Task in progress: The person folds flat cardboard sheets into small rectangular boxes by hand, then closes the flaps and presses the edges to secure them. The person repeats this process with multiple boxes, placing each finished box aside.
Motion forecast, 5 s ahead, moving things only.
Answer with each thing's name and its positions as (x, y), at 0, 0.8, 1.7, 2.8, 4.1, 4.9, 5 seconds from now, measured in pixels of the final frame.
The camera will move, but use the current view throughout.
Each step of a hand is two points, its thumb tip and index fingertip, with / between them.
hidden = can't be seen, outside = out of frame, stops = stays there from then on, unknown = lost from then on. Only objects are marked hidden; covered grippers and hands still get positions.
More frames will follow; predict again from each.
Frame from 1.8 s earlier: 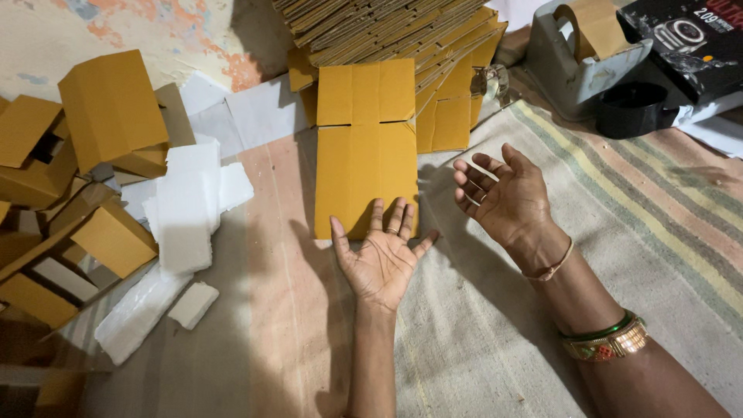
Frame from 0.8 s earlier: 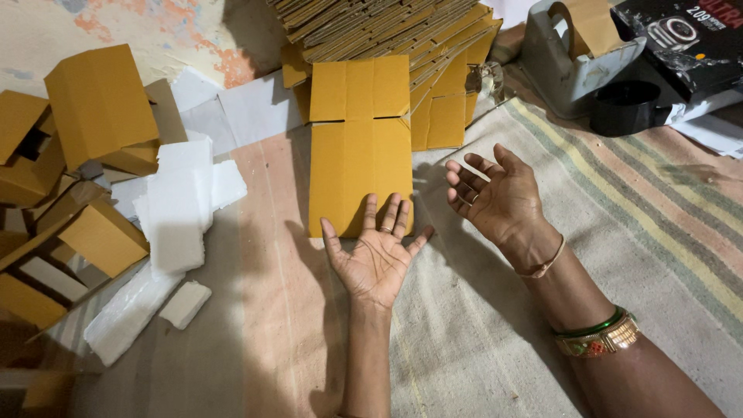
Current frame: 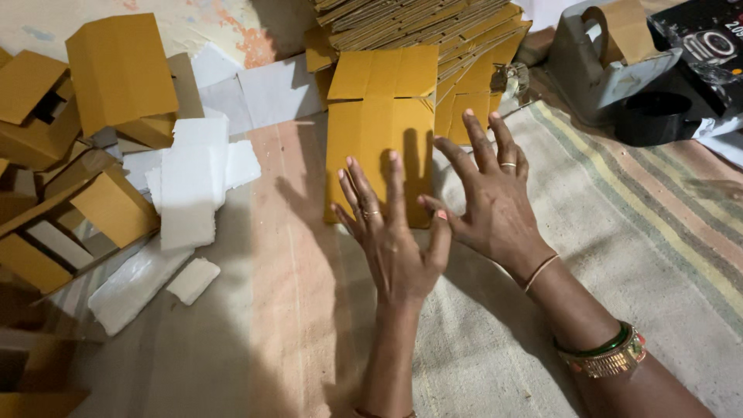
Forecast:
yellow cardboard box: (381, 137) (381, 137) (349, 192) (380, 217) (423, 211) (443, 193) (445, 193)
left hand: (440, 209)/(378, 162) (296, 232)/(301, 223) (286, 241)/(303, 215) (292, 227)/(297, 233) (299, 213)/(315, 212) (306, 242)/(293, 190) (303, 221)/(309, 180)
right hand: (423, 206)/(441, 142) (441, 168)/(422, 166) (467, 181)/(463, 173) (455, 165)/(446, 178) (513, 142)/(531, 146) (560, 110)/(514, 102) (566, 111)/(521, 104)

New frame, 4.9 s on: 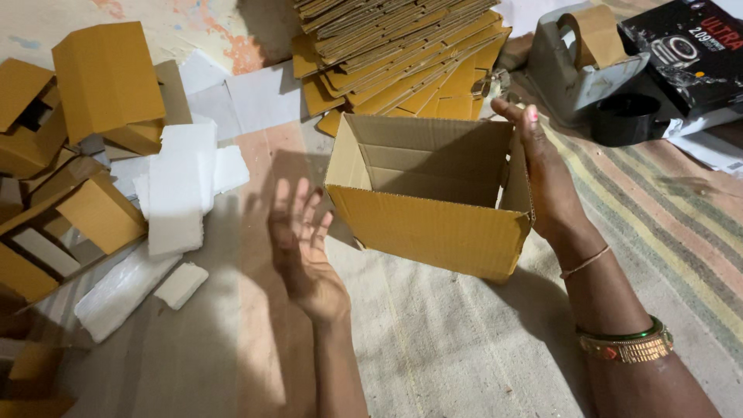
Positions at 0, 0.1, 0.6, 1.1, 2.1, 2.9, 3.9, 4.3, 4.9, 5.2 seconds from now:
yellow cardboard box: (430, 195) (431, 195) (430, 189) (428, 186) (411, 185) (427, 214) (425, 225) stops
left hand: (293, 244)/(281, 195) (291, 225)/(298, 184) (320, 208)/(339, 204) (324, 208)/(354, 189) (357, 232)/(316, 189) (468, 231)/(455, 221) (455, 242)/(444, 271) (459, 241)/(446, 267) (457, 239)/(446, 264) (452, 242)/(442, 241)
right hand: (537, 112)/(495, 105) (543, 113)/(502, 107) (506, 271)/(505, 149) (516, 175)/(516, 136) (501, 160)/(486, 120) (557, 185)/(500, 172) (512, 191)/(473, 157) (488, 194)/(461, 162) (454, 227)/(444, 180) (455, 231)/(441, 183)

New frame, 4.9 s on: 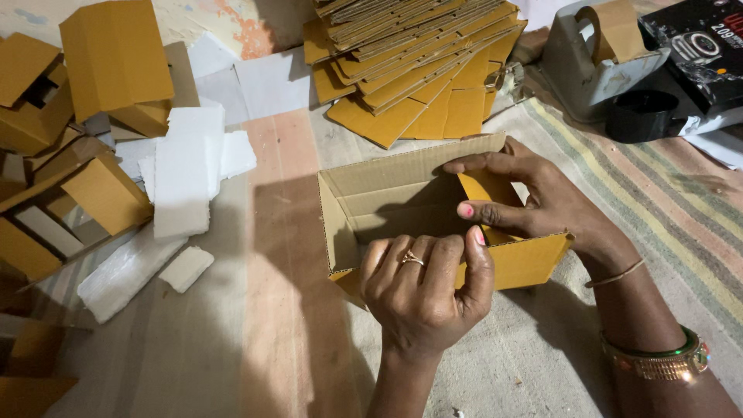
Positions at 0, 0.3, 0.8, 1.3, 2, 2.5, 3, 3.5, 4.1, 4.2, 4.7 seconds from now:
yellow cardboard box: (439, 211) (438, 209) (442, 220) (447, 221) (445, 223) (444, 225) (440, 225) (439, 226) (442, 241) stops
left hand: (471, 228)/(458, 252) (466, 230)/(456, 229) (330, 219)/(312, 199) (341, 253)/(341, 207) (386, 256)/(375, 207) (384, 229)/(379, 219) (385, 228)/(374, 210) (384, 232)/(308, 175) (377, 231)/(348, 226) (374, 230)/(349, 236) (374, 232)/(350, 205)
right hand: (464, 218)/(455, 171) (465, 223)/(452, 174) (460, 222)/(455, 160) (462, 222)/(462, 159) (468, 188)/(463, 161) (479, 182)/(473, 178) (496, 182)/(480, 182) (484, 203)/(501, 104) (487, 204)/(500, 193) (486, 205)/(506, 200) (483, 206)/(480, 200)

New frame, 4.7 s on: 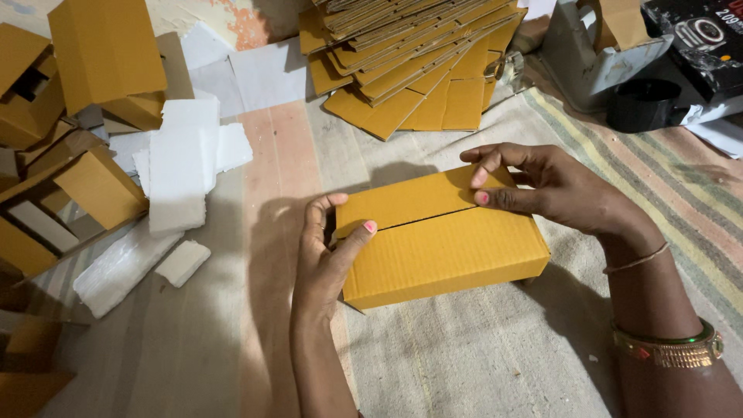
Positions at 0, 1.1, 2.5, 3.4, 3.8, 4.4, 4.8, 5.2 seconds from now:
yellow cardboard box: (441, 235) (433, 221) (430, 223) (438, 220) (436, 223) (438, 222) stops
left hand: (372, 225)/(348, 198) (350, 214)/(356, 196) (364, 216)/(359, 192) (360, 222)/(363, 224) (356, 221)/(359, 214) (359, 221)/(356, 215) (359, 228)/(354, 217) (351, 226)/(351, 224)
right hand: (483, 198)/(479, 193) (485, 182)/(491, 152) (454, 212)/(471, 168) (501, 186)/(514, 144) (454, 220)/(456, 186) (504, 185)/(492, 155) (523, 185)/(514, 147) (517, 177)/(499, 141)

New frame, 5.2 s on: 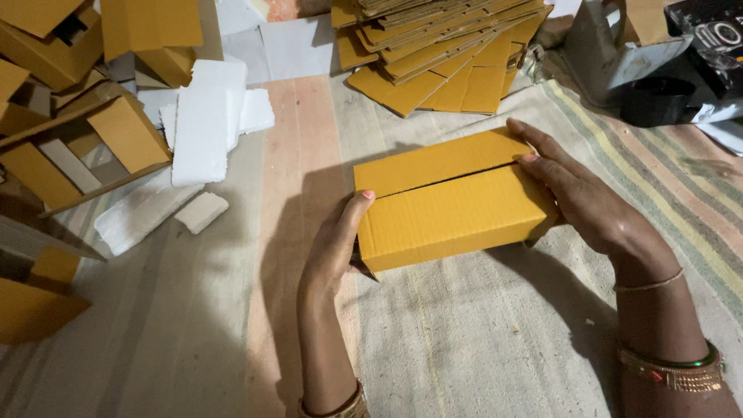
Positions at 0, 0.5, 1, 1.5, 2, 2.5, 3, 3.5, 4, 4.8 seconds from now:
yellow cardboard box: (453, 200) (449, 165) (438, 181) (426, 160) (424, 162) (437, 182) (439, 194) (451, 211) (454, 211) (457, 214)
left hand: (365, 194)/(362, 198) (384, 203)/(347, 144) (359, 195)/(353, 201) (390, 210)/(336, 152) (352, 190)/(348, 189) (382, 235)/(339, 152) (373, 220)/(346, 198) (391, 231)/(366, 230) (394, 235)/(387, 192) (414, 237)/(384, 168)
right hand: (531, 158)/(515, 126) (538, 163)/(566, 72) (542, 147)/(529, 145) (494, 192)/(519, 112) (494, 192)/(492, 155) (505, 226)/(519, 200) (515, 208)/(531, 198) (569, 176)/(554, 138) (544, 185)/(536, 190) (509, 216)/(524, 198)

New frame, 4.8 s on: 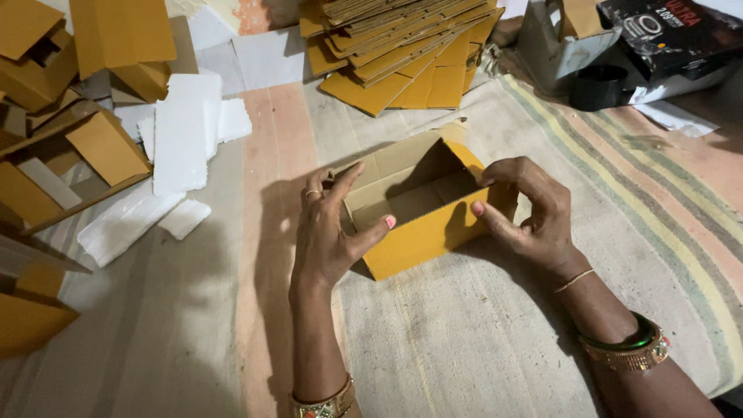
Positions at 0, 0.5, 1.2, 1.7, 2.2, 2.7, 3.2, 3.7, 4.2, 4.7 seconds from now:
left hand: (391, 227)/(359, 165) (393, 226)/(341, 151) (349, 212)/(353, 190) (354, 203)/(357, 170) (350, 184)/(347, 167) (342, 184)/(355, 169) (348, 177)/(356, 165) (345, 168)/(363, 155) (395, 196)/(374, 167) (390, 216)/(376, 194)
right hand: (477, 201)/(489, 183) (504, 183)/(490, 162) (520, 171)/(486, 178) (510, 171)/(485, 178) (513, 169)/(484, 177) (508, 168)/(486, 178) (508, 169)/(485, 176) (512, 168)/(491, 175) (504, 171)/(494, 169) (481, 175)/(504, 140)

